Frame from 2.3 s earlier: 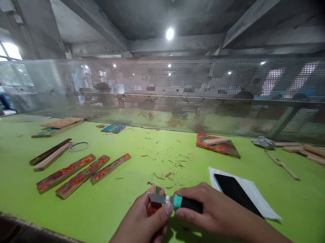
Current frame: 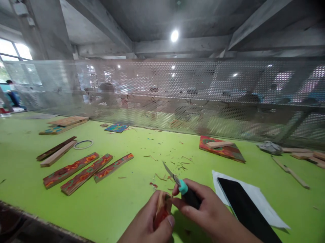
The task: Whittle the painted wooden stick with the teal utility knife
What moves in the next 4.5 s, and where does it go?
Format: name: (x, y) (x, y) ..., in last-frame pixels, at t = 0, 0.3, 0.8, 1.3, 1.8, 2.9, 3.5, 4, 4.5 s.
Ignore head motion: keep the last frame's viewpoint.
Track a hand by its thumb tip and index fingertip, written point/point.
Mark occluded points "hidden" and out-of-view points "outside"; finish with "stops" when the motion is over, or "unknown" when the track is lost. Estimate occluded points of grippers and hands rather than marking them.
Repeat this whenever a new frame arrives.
teal and black utility knife: (183, 188) (182, 191) (186, 185) (183, 190) (181, 202) (179, 207) (175, 207) (177, 205) (176, 204)
red painted wooden stick: (162, 212) (163, 211) (165, 212) (157, 211) (157, 212) (154, 211) (151, 209) stops
left hand: (180, 215)/(176, 210) (179, 215)/(178, 213) (180, 213)/(177, 216) (174, 209)/(167, 212) (169, 205)/(172, 210) (175, 207)/(165, 218) (174, 199)/(166, 211) (178, 207)/(166, 215) (175, 202)/(164, 213)
right hand: (175, 205)/(175, 199) (172, 209)/(175, 208) (170, 199)/(179, 202) (173, 197)/(187, 203) (174, 213)/(184, 216) (171, 219)/(185, 218) (167, 216)/(181, 220) (169, 219)/(182, 214) (173, 209)/(181, 210)

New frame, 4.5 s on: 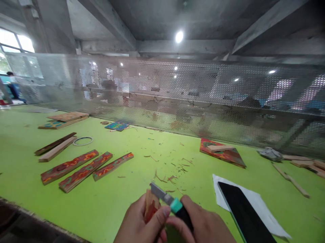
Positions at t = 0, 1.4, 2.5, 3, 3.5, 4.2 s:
teal and black utility knife: (176, 206) (176, 209) (177, 205) (179, 198) (189, 186) (191, 200)
red painted wooden stick: (151, 209) (149, 214) (148, 214) hidden hidden (161, 191)
right hand: (173, 212)/(181, 212) (173, 224)/(174, 218) (174, 215)/(170, 207) (176, 205)/(177, 211) (182, 192)/(183, 199) (185, 206)/(185, 215)

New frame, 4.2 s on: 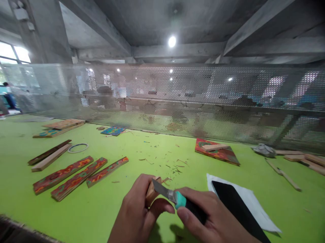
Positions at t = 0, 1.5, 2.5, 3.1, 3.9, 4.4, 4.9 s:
teal and black utility knife: (180, 200) (181, 209) (181, 202) (182, 202) (188, 169) (186, 175) (187, 180)
red painted wooden stick: (152, 194) (152, 205) (154, 202) (156, 202) (149, 184) (151, 190) (165, 179)
left hand: (168, 195)/(157, 198) (174, 214)/(154, 214) (174, 201)/(154, 214) (175, 203)/(155, 210) (161, 154)/(162, 168) (153, 155)/(158, 158) (152, 154)/(150, 157)
right hand: (173, 207)/(175, 217) (175, 228)/(181, 229) (172, 214)/(178, 219) (173, 213)/(176, 218) (182, 175)/(184, 167) (181, 181)/(179, 175) (174, 185)/(178, 177)

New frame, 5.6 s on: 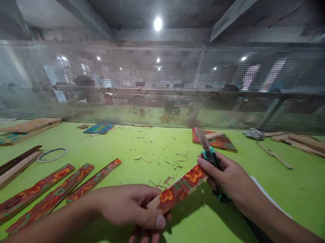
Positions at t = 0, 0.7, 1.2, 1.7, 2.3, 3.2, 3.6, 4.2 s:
teal and black utility knife: (209, 158) (180, 190) (179, 199) (180, 197) (180, 198) (180, 193) (184, 180) (193, 170)
red painted wooden stick: (180, 188) (162, 165) (162, 166) (162, 167) (165, 166) (166, 167) (166, 169) (173, 183)
left hand: (169, 230)/(163, 222) (180, 203)/(165, 201) (180, 205)/(167, 189) (178, 196)/(166, 195) (182, 200)/(173, 194) (177, 184)/(170, 193) (172, 177)/(163, 201) (178, 202)/(161, 199)
right hand: (194, 157)/(195, 162) (179, 198)/(178, 202) (175, 209)/(178, 216) (177, 205)/(178, 210) (176, 207)/(180, 213) (180, 199)/(177, 201) (183, 186)/(179, 188) (187, 169)/(186, 183)

